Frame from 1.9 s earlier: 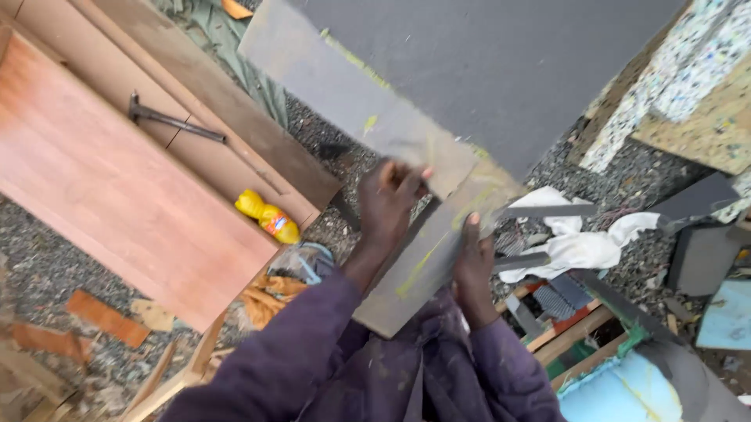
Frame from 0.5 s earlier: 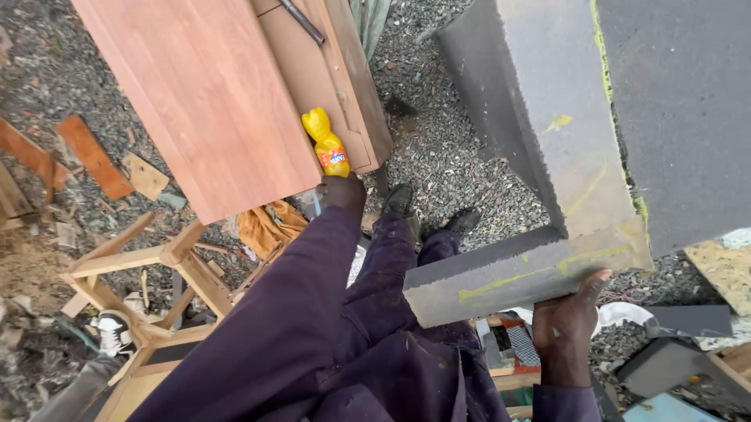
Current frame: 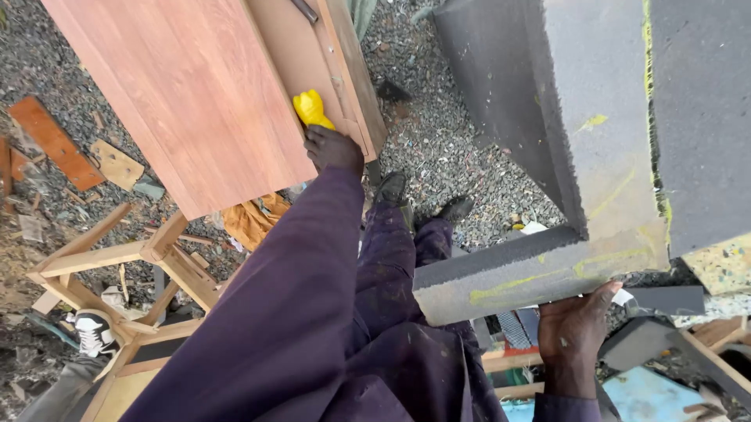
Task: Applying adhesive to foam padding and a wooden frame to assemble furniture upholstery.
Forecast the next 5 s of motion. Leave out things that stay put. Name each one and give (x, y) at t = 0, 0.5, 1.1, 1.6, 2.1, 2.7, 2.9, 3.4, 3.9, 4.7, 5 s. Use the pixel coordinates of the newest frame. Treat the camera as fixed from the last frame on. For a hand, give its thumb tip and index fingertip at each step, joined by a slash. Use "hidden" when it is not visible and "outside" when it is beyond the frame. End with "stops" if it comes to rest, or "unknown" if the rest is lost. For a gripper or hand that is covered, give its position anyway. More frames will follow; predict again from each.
yellow plastic glue bottle: (317, 121) (336, 121) (386, 98) (395, 57) (389, 60) stops
wide grey foam piece: (505, 281) (504, 287) (488, 267) (491, 280) (492, 289) (470, 258) stops
left hand: (335, 133)/(305, 124) (339, 113)/(330, 108) (397, 89)/(389, 86) (391, 57)/(383, 52) (406, 49)/(415, 41) (313, 207)/(307, 195) (330, 248)/(318, 245) outside outside outside outside
right hand: (621, 288)/(589, 255) (607, 287)/(583, 263) (596, 316)/(580, 292) unknown

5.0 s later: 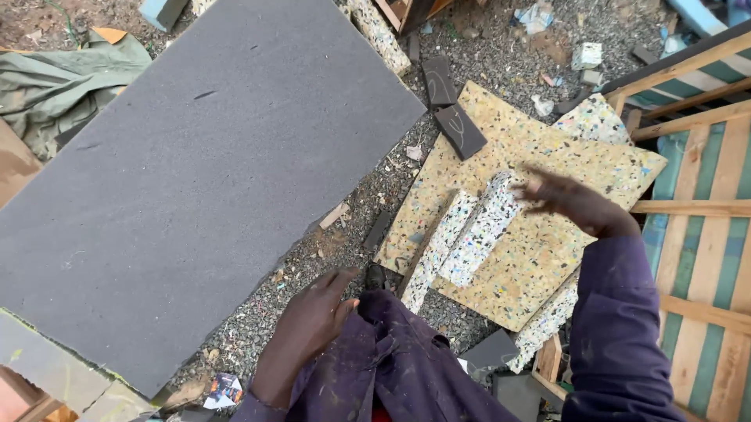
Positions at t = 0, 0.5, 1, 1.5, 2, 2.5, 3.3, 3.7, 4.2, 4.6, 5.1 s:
long thin cutting blade: hidden hidden hidden (313, 201) (173, 335) (105, 296) (56, 328) (51, 374) (121, 383) (97, 412) (147, 418)
left hand: (354, 303)/(358, 275) (354, 295)/(360, 269) (340, 290)/(339, 272) (289, 299)/(293, 280) (139, 421)/(148, 411) (111, 351)/(98, 350) (52, 375)/(65, 364) outside/(33, 406) (77, 400)/(104, 385) (33, 416)/(58, 404) (78, 414)/(83, 414)
right hand: (543, 185)/(529, 159) (662, 140)/(610, 117) outside (316, 216)/(302, 215) (160, 376)/(152, 366) (130, 357)/(111, 324) outside/(173, 421) (139, 377)/(191, 368) (152, 376)/(202, 367) (137, 412)/(201, 390) outside

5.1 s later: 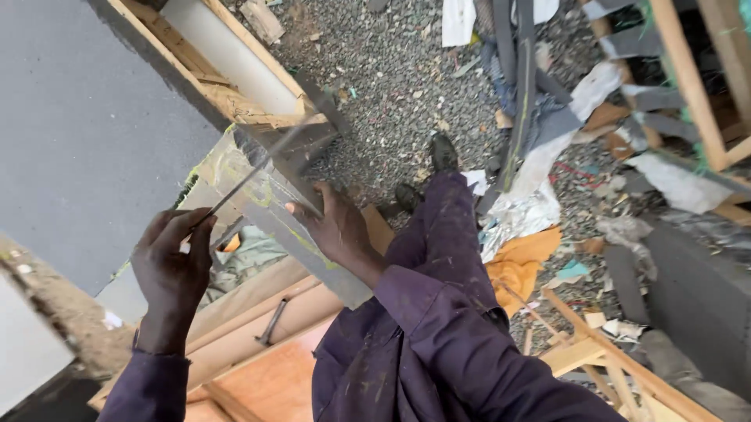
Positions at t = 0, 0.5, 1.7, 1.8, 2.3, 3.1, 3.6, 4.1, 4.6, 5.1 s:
long thin cutting blade: (264, 161) (293, 147) (265, 184) (259, 191) (214, 222) (175, 196) (210, 142) (221, 118) (293, 176) (305, 185)
wide grey foam piece: (323, 249) (313, 248) (323, 233) (323, 238) (336, 229) (358, 59) stops
left hand: (214, 216)/(212, 210) (236, 203)/(238, 199) (207, 236)/(212, 237) (199, 243)/(204, 243) (128, 272)/(138, 269) (175, 301)/(169, 298) (256, 216)/(257, 219) (272, 182)/(279, 187) (340, 237)/(345, 239) (354, 238)/(355, 237)
right hand: (291, 203)/(313, 186) (278, 192)/(298, 180) (283, 191)/(303, 178) (285, 189)/(303, 178) (312, 184)/(317, 177) (239, 182)/(250, 132) (264, 124)/(259, 95) (241, 131)/(247, 120) (245, 128)/(250, 122) (247, 127)/(252, 121)

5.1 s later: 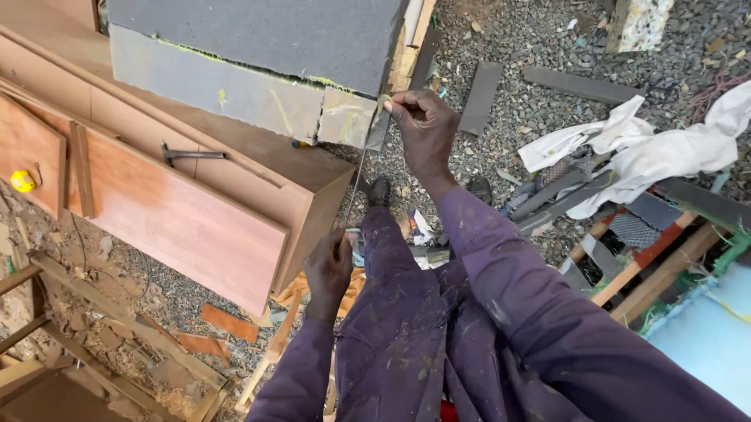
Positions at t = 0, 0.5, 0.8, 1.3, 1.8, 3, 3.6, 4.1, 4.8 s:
long thin cutting blade: (361, 162) (366, 165) (375, 135) (334, 281) (306, 213) (225, 86) (200, 18) (338, 133) (367, 138)
small grey foam scrap: (379, 129) (385, 129) (386, 127) (460, 108) hidden hidden hidden hidden hidden
left hand: (347, 232)/(348, 230) (349, 234)/(347, 227) (358, 207)/(355, 205) (330, 312)/(329, 312) (309, 289)/(314, 290) (293, 116)/(291, 124) (209, 153)/(233, 152) (259, 129)/(267, 122) (303, 125)/(299, 124)
right hand: (387, 98)/(394, 99) (397, 97)/(399, 96) (404, 99)/(404, 100) (470, 84)/(491, 68) (414, 129)/(410, 137) (362, 105)/(379, 138) (423, 89)/(442, 105) (372, 180)/(369, 173) (353, 136)/(382, 139)

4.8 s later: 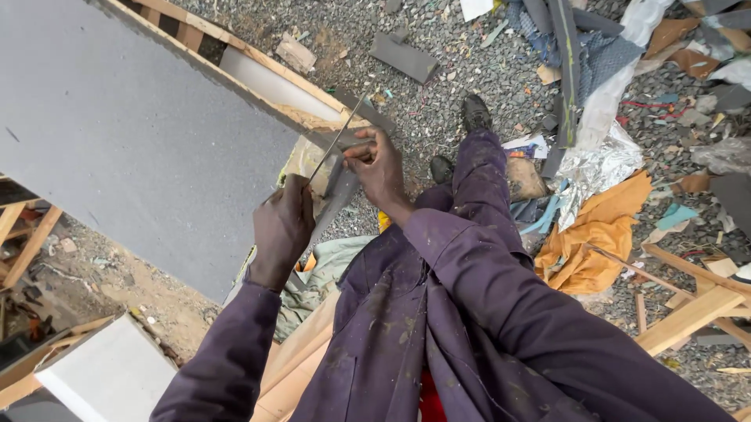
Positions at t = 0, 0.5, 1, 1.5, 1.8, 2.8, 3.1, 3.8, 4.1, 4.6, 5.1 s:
long thin cutting blade: (336, 140) (334, 147) (321, 176) (294, 227) (288, 227) (302, 222) (327, 191) (305, 224) (306, 228) (284, 269) (276, 289)
long thin grey foam strip: hidden hidden hidden hidden hidden (322, 213) (319, 215) (311, 231) (315, 226) (309, 241) (310, 247)
left hand: (307, 191)/(305, 194) (301, 204)/(298, 203) (281, 229)/(282, 234) (238, 294)/(239, 295) (241, 287)/(239, 286) (267, 272)/(262, 279) (303, 229)/(302, 229) (274, 275)/(276, 274) (274, 281)/(274, 277) (257, 322)/(257, 311) (242, 345)/(244, 338)
right hand: (347, 159)/(358, 133) (348, 157)/(368, 144) (351, 157)/(368, 149) (367, 173)/(371, 160) (346, 162)/(373, 133) (332, 196)/(338, 201) (332, 197)/(335, 200) (341, 198)/(342, 200) (345, 200)/(346, 202) (353, 203)/(352, 209) (363, 200)/(361, 208)

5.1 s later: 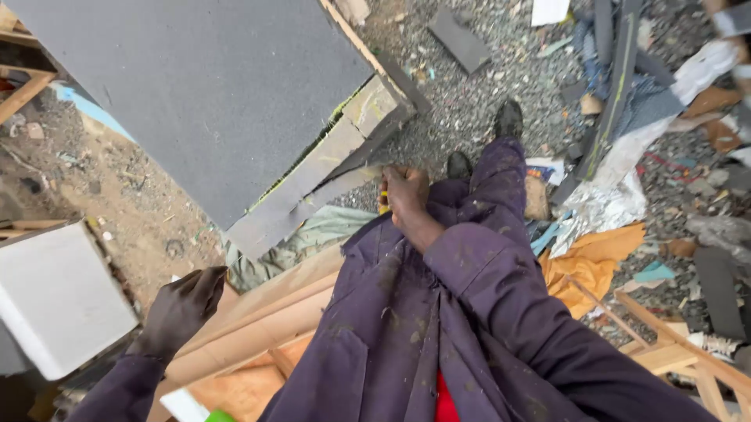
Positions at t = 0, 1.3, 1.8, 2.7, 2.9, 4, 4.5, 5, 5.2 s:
long thin cutting blade: (272, 230) (271, 225) (275, 226) (260, 240) (310, 196) hidden hidden (332, 152) (322, 82)
long thin grey foam strip: (319, 197) (321, 201) (334, 196) (323, 204) (325, 208) (400, 172) (405, 112) outside outside
left hand: (223, 278)/(226, 271) (213, 274)/(215, 266) (190, 289)/(198, 272) (198, 297)/(204, 283) (246, 253)/(251, 246) (149, 401)/(145, 377) (307, 287)/(320, 269) (313, 192)/(320, 177) (305, 178)/(312, 163)
right hand: (388, 165)/(384, 173) (313, 203)/(328, 199) (319, 210)/(331, 205) (316, 207)/(329, 207) (318, 208)/(332, 208) (404, 202)/(406, 184) (408, 205)/(404, 201) (322, 158)/(331, 169) (342, 180)/(349, 180)

